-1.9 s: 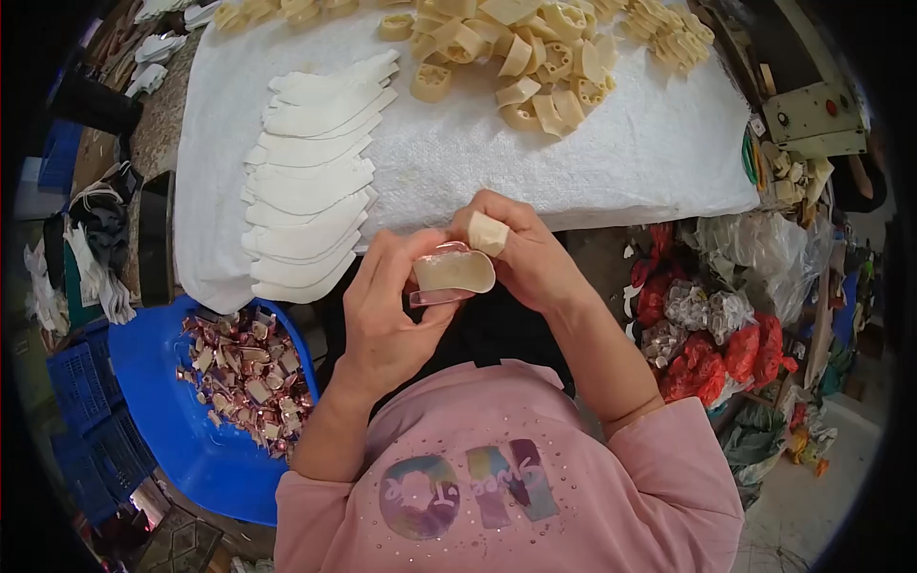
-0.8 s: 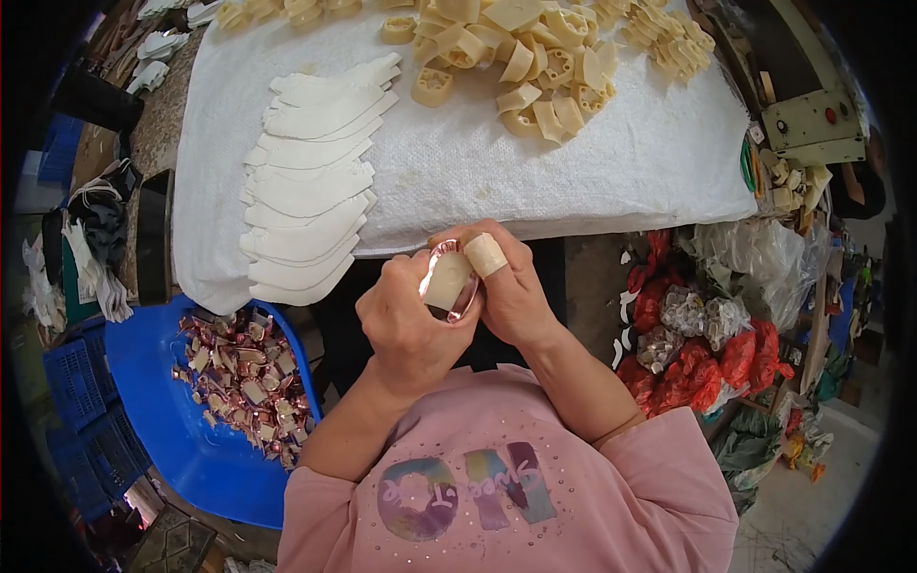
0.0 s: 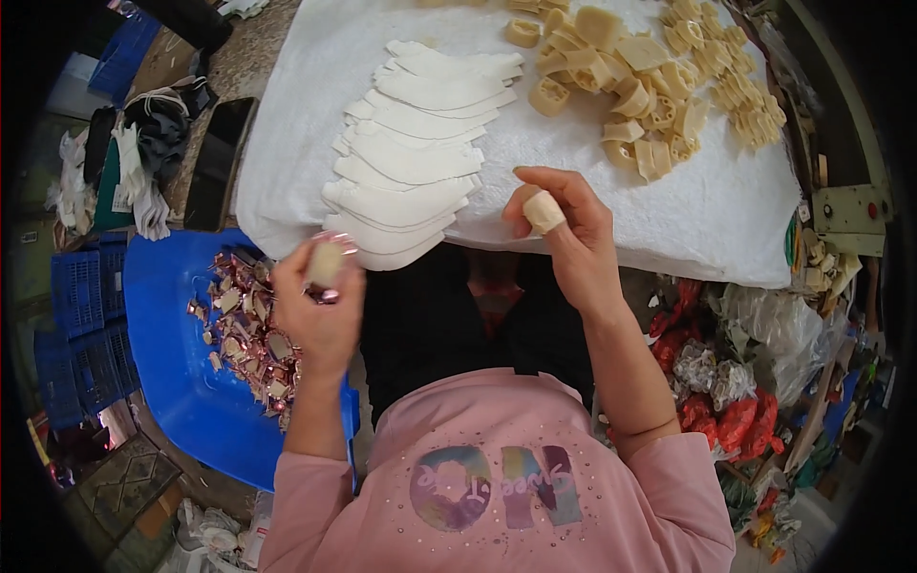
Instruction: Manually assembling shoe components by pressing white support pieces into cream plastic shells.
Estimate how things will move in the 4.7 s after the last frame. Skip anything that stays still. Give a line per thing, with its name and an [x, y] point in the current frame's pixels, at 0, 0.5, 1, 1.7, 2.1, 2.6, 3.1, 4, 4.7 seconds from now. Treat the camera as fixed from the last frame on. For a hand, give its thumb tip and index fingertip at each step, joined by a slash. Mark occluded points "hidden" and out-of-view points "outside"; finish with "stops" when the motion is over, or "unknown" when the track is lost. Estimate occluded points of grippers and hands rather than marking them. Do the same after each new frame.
white strip with pink metallic face: hidden hidden hidden hidden hidden [621, 165] [573, 251] [508, 226] [505, 228]
cream plastic heel block: [661, 156] [661, 156] [661, 156] [661, 156] [661, 156] [661, 156] [661, 156] hidden [571, 267]
left hand: [350, 260]/[313, 241] [261, 279]/[238, 258] [365, 205]/[363, 174] [369, 200]/[364, 172] [368, 200]/[365, 166] [368, 198]/[367, 157] [528, 252]/[540, 234] [488, 217]/[516, 210] [472, 227]/[511, 210]
right hand: [532, 199]/[514, 175] [462, 174]/[455, 152] [419, 149]/[395, 139] [401, 146]/[375, 136] [433, 150]/[396, 138] [649, 141]/[656, 136] [617, 236]/[635, 215] [641, 225]/[647, 201] [575, 272]/[603, 243]

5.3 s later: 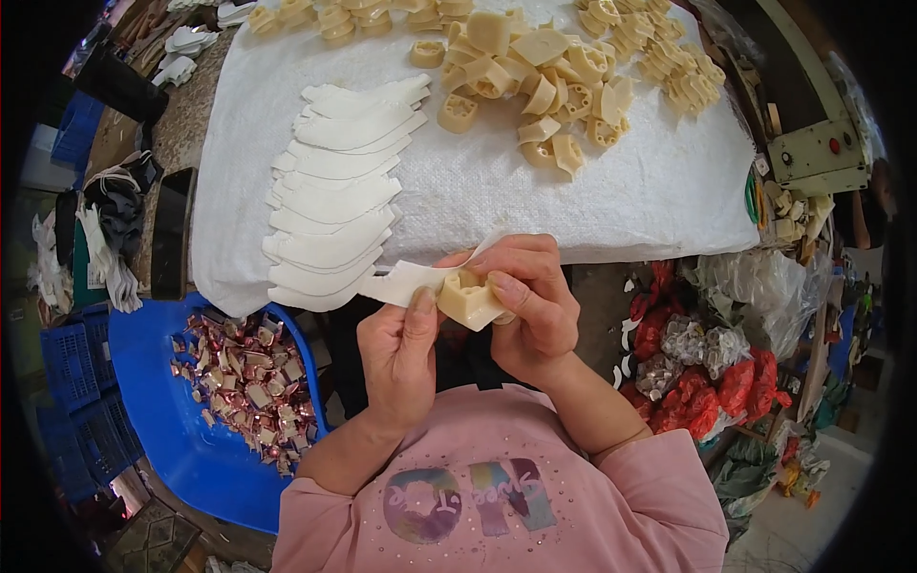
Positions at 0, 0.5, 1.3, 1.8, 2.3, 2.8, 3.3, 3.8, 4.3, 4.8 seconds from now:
white strip with pink metallic face: [413, 281] [415, 275] [450, 282] [461, 303] [470, 263] [471, 282] [498, 344] [475, 296] [471, 290] [470, 306]
cream plastic heel block: [470, 298] [456, 279] [470, 285] [466, 308] [441, 297] [480, 295] [485, 331] [458, 286] [478, 294] [478, 298]
left hand: [421, 296]/[456, 264] [398, 283]/[412, 261] [444, 295]/[442, 266] [464, 301]/[450, 301] [443, 315]/[435, 320] [469, 312]/[474, 307] [477, 330]/[464, 341] [460, 298]/[447, 277] [474, 302]/[464, 293] [480, 326]/[468, 318]
right hand: [485, 287]/[489, 276] [485, 292]/[476, 285] [488, 301]/[476, 289] [475, 319]/[468, 310] [494, 292]/[480, 276] [511, 292]/[480, 280] [492, 332]/[468, 273] [501, 271]/[476, 246] [476, 296]/[481, 280] [488, 313]/[470, 267]

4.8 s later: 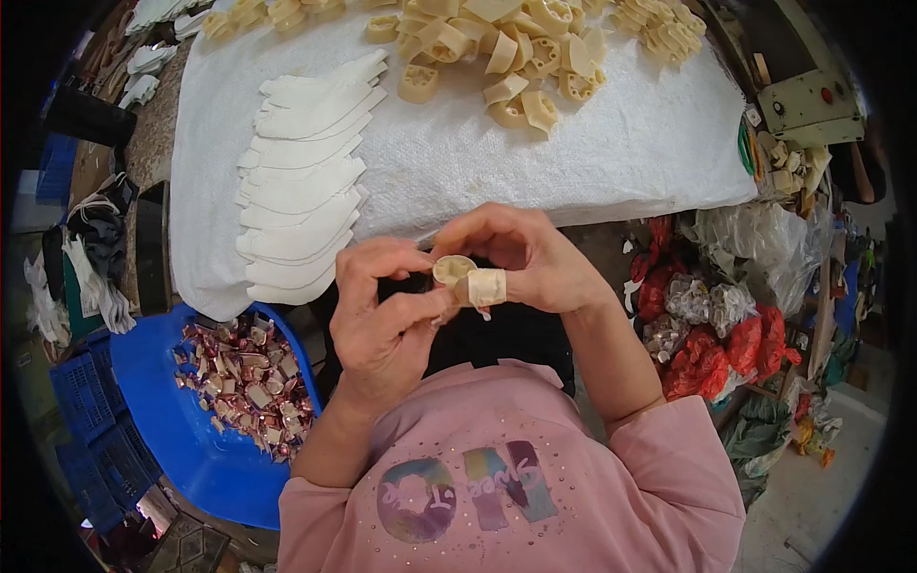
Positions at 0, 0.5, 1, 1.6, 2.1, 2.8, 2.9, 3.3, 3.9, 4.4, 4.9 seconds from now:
white strip with pink metallic face: [446, 282] [420, 264] [429, 276] [419, 254] [391, 262] [423, 269] [428, 272] [431, 266] [425, 268] [443, 293] [440, 234]
cream plastic heel block: [454, 272] [437, 284] [452, 306] [424, 271] [405, 252] [439, 273] [442, 279] [443, 272] [439, 275] [449, 292] [449, 232]
left hand: [460, 302]/[445, 295] [423, 284]/[426, 222] [426, 302]/[440, 225] [400, 262]/[410, 207] [322, 247]/[391, 194] [426, 295]/[421, 286] [426, 297]/[426, 291] [435, 291]/[442, 288] [432, 296]/[428, 283] [435, 299]/[439, 291] [422, 282]/[419, 206]
right hand: [465, 287]/[442, 241] [443, 296]/[435, 249] [433, 277]/[429, 281] [443, 273]/[411, 234] [440, 272]/[430, 203] [447, 276]/[441, 239] [449, 281]/[443, 252] [447, 272]/[441, 242] [452, 271]/[434, 243] [459, 286]/[437, 252] [459, 255]/[450, 190]

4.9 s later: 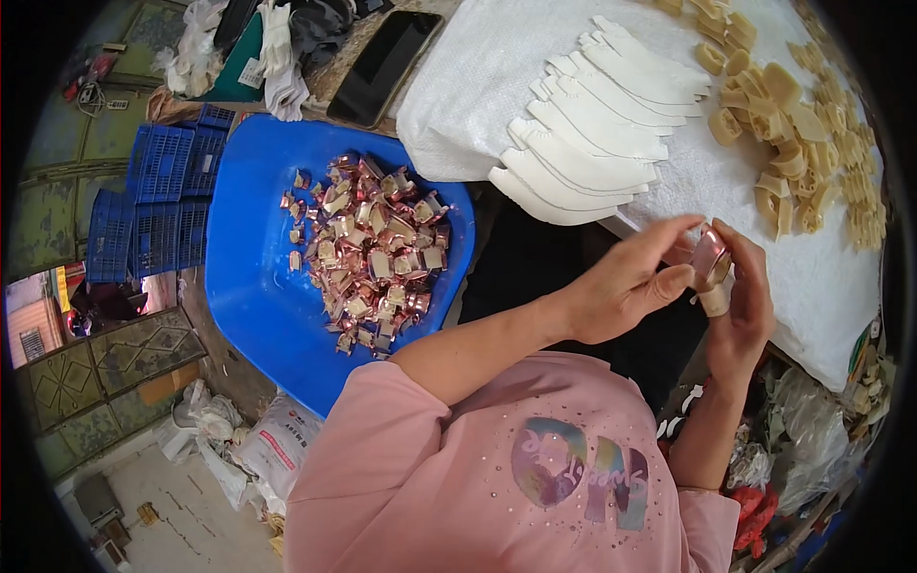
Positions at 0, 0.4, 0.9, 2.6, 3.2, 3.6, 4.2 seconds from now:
white strip with pink metallic face: [708, 256] [684, 264] [710, 318] [673, 236] [428, 199] hidden hidden
cream plastic heel block: [715, 261] [678, 251] [719, 311] [660, 255] [423, 210] hidden hidden
left hand: [692, 283]/[705, 225] [690, 289]/[701, 234] [691, 309]/[728, 275] [679, 270]/[659, 234] [441, 213]/[413, 190] [484, 186]/[489, 159] [516, 168]/[519, 138]
right hand: [703, 281]/[726, 231] [693, 306]/[719, 254] [744, 284]/[733, 284] [673, 260]/[674, 217] [657, 208]/[664, 177] [613, 176]/[602, 148] [572, 153]/[557, 137]

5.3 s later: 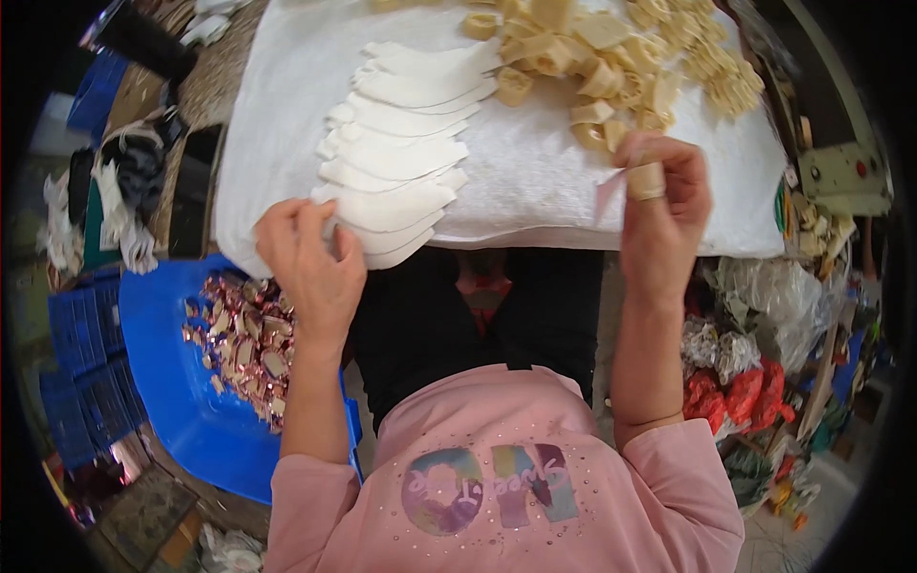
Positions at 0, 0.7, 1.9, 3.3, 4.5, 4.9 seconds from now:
white strip with pink metallic face: [610, 192] [467, 219] [475, 234] [491, 248] [497, 219] [534, 264]
cream plastic heel block: [616, 135] hidden [519, 273] [508, 251] [471, 245] [520, 281]
left hand: [341, 231]/[337, 201] [457, 215]/[485, 201] [463, 248]/[502, 221] [487, 269]/[482, 240] [473, 263]/[466, 261] [505, 293]/[508, 292]
right hand: [635, 157]/[640, 149] [630, 168]/[620, 132] [525, 266]/[545, 253] [526, 266]/[514, 248] [530, 281]/[530, 262] [571, 267]/[544, 253]

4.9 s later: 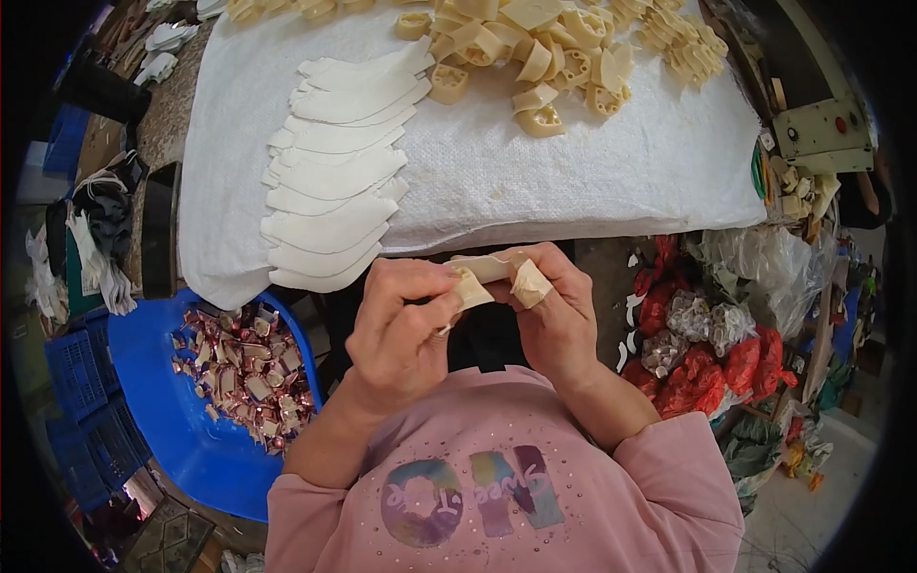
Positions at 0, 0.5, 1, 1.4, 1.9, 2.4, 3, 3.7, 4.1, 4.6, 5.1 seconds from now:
white strip with pink metallic face: [481, 268] [477, 272] [485, 296] [469, 270] [478, 281] [454, 287] [455, 272] [446, 250] [447, 245] [459, 300] [474, 293]
cream plastic heel block: [468, 288] [459, 274] [477, 286] [480, 276] [470, 272] [473, 283] [478, 307] [451, 267] [448, 260] [470, 278] [463, 275]
left hand: [456, 301]/[453, 302] [457, 286]/[445, 289] [474, 298]/[460, 298] [476, 280]/[466, 262] [473, 280]/[460, 272] [446, 280]/[467, 230] [444, 289]/[470, 220] [417, 250]/[432, 201] [475, 311]/[415, 195] [467, 288]/[464, 239] [492, 276]/[453, 252]
right hand: [522, 267]/[494, 255] [493, 265]/[472, 244] [476, 275]/[458, 233] [484, 273]/[479, 253] [500, 282]/[494, 255] [476, 303]/[481, 222] [458, 264]/[452, 277] [471, 265]/[436, 231] [455, 267]/[463, 231] [480, 243]/[477, 251] [484, 236]/[464, 242]

